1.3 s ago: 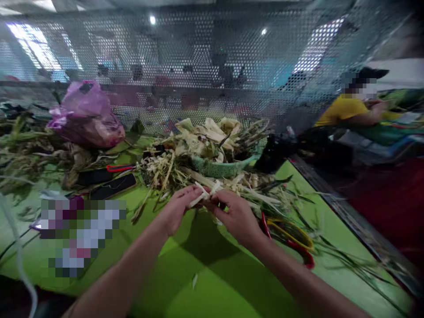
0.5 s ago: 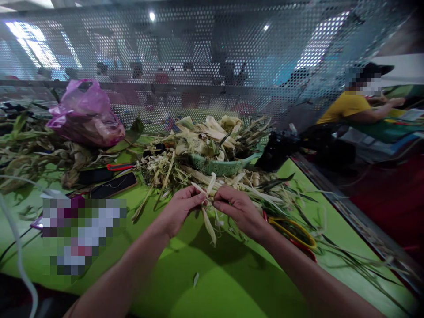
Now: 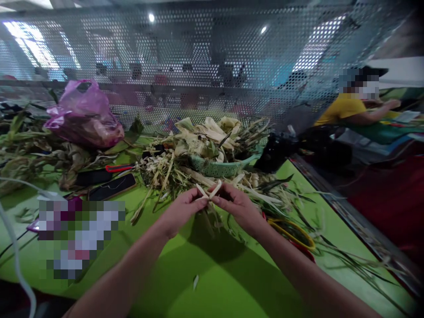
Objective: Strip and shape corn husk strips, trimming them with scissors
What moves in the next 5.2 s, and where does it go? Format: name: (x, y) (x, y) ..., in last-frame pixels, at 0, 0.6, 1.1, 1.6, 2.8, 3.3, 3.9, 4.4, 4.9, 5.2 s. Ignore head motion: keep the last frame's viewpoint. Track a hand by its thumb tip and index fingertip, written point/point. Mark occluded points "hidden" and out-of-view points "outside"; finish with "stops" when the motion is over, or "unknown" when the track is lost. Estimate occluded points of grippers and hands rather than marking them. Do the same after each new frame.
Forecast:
bunch of pale corn husk strips: (209, 198) (213, 203) (217, 207) (217, 207) (207, 201) (206, 195) (204, 194) (203, 195) (202, 194) (209, 197)
left hand: (210, 199)/(213, 196) (217, 210)/(224, 207) (221, 212)/(226, 217) (223, 211)/(226, 212) (210, 196)/(212, 195) (206, 194)/(206, 195) (207, 194)/(209, 190) (209, 197)/(209, 192) (209, 195)/(210, 195) (212, 199)/(214, 199)
right hand: (213, 197)/(211, 196) (215, 194)/(218, 199) (215, 197)/(217, 199) (216, 191)/(216, 191) (212, 203)/(219, 212) (217, 192)/(219, 192) (210, 209)/(201, 206) (208, 214)/(197, 215) (213, 202)/(211, 202) (216, 195)/(218, 198)

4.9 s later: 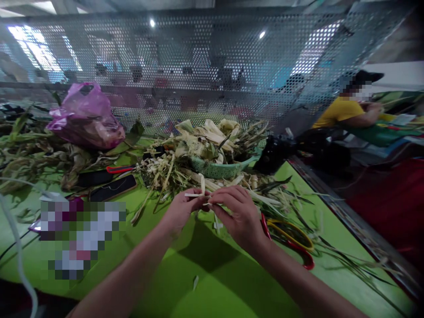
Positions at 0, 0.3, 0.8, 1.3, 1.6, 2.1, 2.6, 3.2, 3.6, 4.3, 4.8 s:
bunch of pale corn husk strips: (203, 195) (210, 198) (205, 195) (203, 197) (209, 201) (206, 198) (207, 196) (205, 199) (208, 199) (207, 202) (207, 206)
left hand: (209, 196)/(210, 196) (212, 199)/(214, 200) (208, 195)/(207, 197) (213, 201)/(209, 199) (216, 203)/(219, 200) (208, 196)/(207, 198) (207, 195)/(208, 198) (207, 200)/(207, 202) (211, 212)/(215, 213) (213, 205)/(218, 203) (211, 209)/(209, 204)
right hand: (213, 203)/(211, 203) (216, 196)/(218, 199) (211, 201)/(212, 194) (212, 204)/(208, 204) (215, 197)/(214, 197) (215, 197)/(214, 194) (213, 197)/(215, 200) (210, 202)/(208, 201) (211, 200)/(215, 195) (212, 201)/(213, 200) (212, 203)/(213, 206)

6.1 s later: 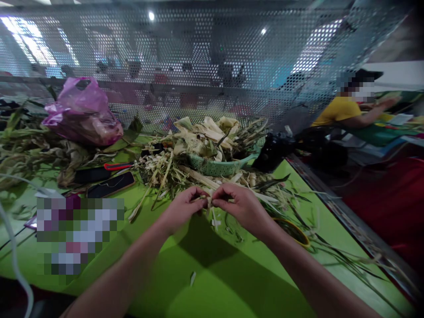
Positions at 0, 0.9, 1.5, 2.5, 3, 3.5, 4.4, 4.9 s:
right hand: (215, 200)/(214, 202) (218, 198)/(215, 201) (215, 195)/(214, 193) (212, 194)/(216, 191) (210, 199)/(209, 193) (216, 198)/(211, 195) (215, 190)/(211, 188) (220, 186)/(221, 189)

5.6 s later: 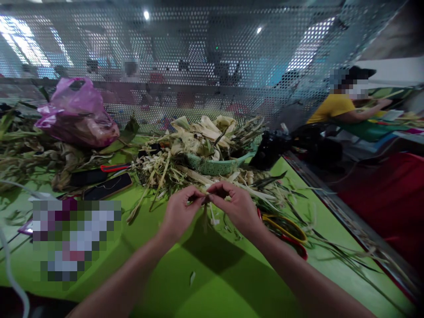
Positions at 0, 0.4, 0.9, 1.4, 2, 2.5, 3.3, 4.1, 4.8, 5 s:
left hand: (204, 198)/(206, 201) (207, 198)/(206, 200) (204, 194)/(207, 196) (207, 199)/(211, 200) (201, 197)/(207, 196) (204, 195)/(205, 198) (211, 200)/(212, 203) (215, 205)/(219, 207) (207, 193)/(210, 193) (204, 192)/(206, 196)
right hand: (211, 195)/(209, 193) (213, 192)/(211, 192) (213, 190)/(212, 187) (218, 188)/(220, 193) (211, 193)/(211, 199) (207, 195)/(214, 203) (210, 194)/(211, 194) (210, 195)/(210, 195) (214, 186)/(212, 184) (207, 196)/(210, 203)

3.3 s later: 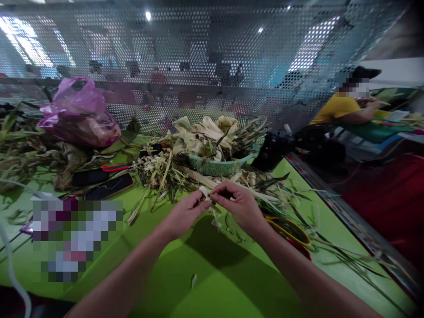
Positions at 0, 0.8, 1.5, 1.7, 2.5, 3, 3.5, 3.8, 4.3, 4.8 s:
left hand: (212, 202)/(214, 205) (217, 206)/(220, 209) (209, 194)/(212, 194) (205, 193)/(208, 197) (205, 198)/(202, 197) (204, 192)/(203, 195) (212, 199)/(211, 198) (212, 200)/(213, 198) (206, 195)/(206, 198) (209, 197)/(210, 201)
right hand: (212, 195)/(212, 195) (212, 196)/(212, 197) (216, 187)/(214, 185) (209, 198)/(212, 205) (210, 201)/(216, 210) (209, 203)/(208, 194) (216, 193)/(216, 197) (216, 191)/(217, 195) (209, 198)/(209, 193) (217, 189)/(218, 191)

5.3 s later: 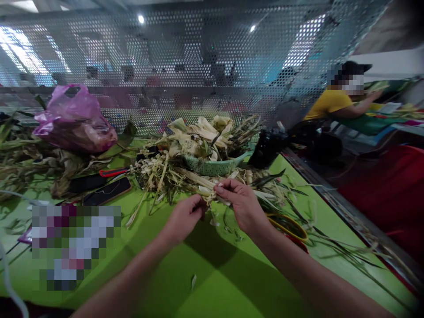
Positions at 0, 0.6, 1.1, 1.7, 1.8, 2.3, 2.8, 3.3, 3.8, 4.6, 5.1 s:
bunch of pale corn husk strips: (210, 198) (210, 200) (205, 200) (203, 197) (202, 193) (201, 194) (199, 191) (196, 191) (203, 199) stops
left hand: (203, 209)/(205, 213) (214, 208)/(213, 208) (208, 203)/(210, 197) (201, 193)/(199, 190) (199, 192)/(196, 188) (198, 192)/(196, 190) (198, 190)/(196, 191) (196, 191)/(196, 191) (201, 196)/(200, 197) (209, 204)/(208, 203) (207, 203)/(207, 200)
right hand: (216, 187)/(218, 188) (211, 192)/(214, 193) (208, 196)/(208, 196) (207, 191)/(209, 197) (207, 193)/(207, 194) (204, 200)/(203, 204) (201, 200)/(201, 203) (198, 197)/(198, 202) (208, 197)/(211, 197) (215, 201)/(216, 199) (212, 202)/(214, 203)

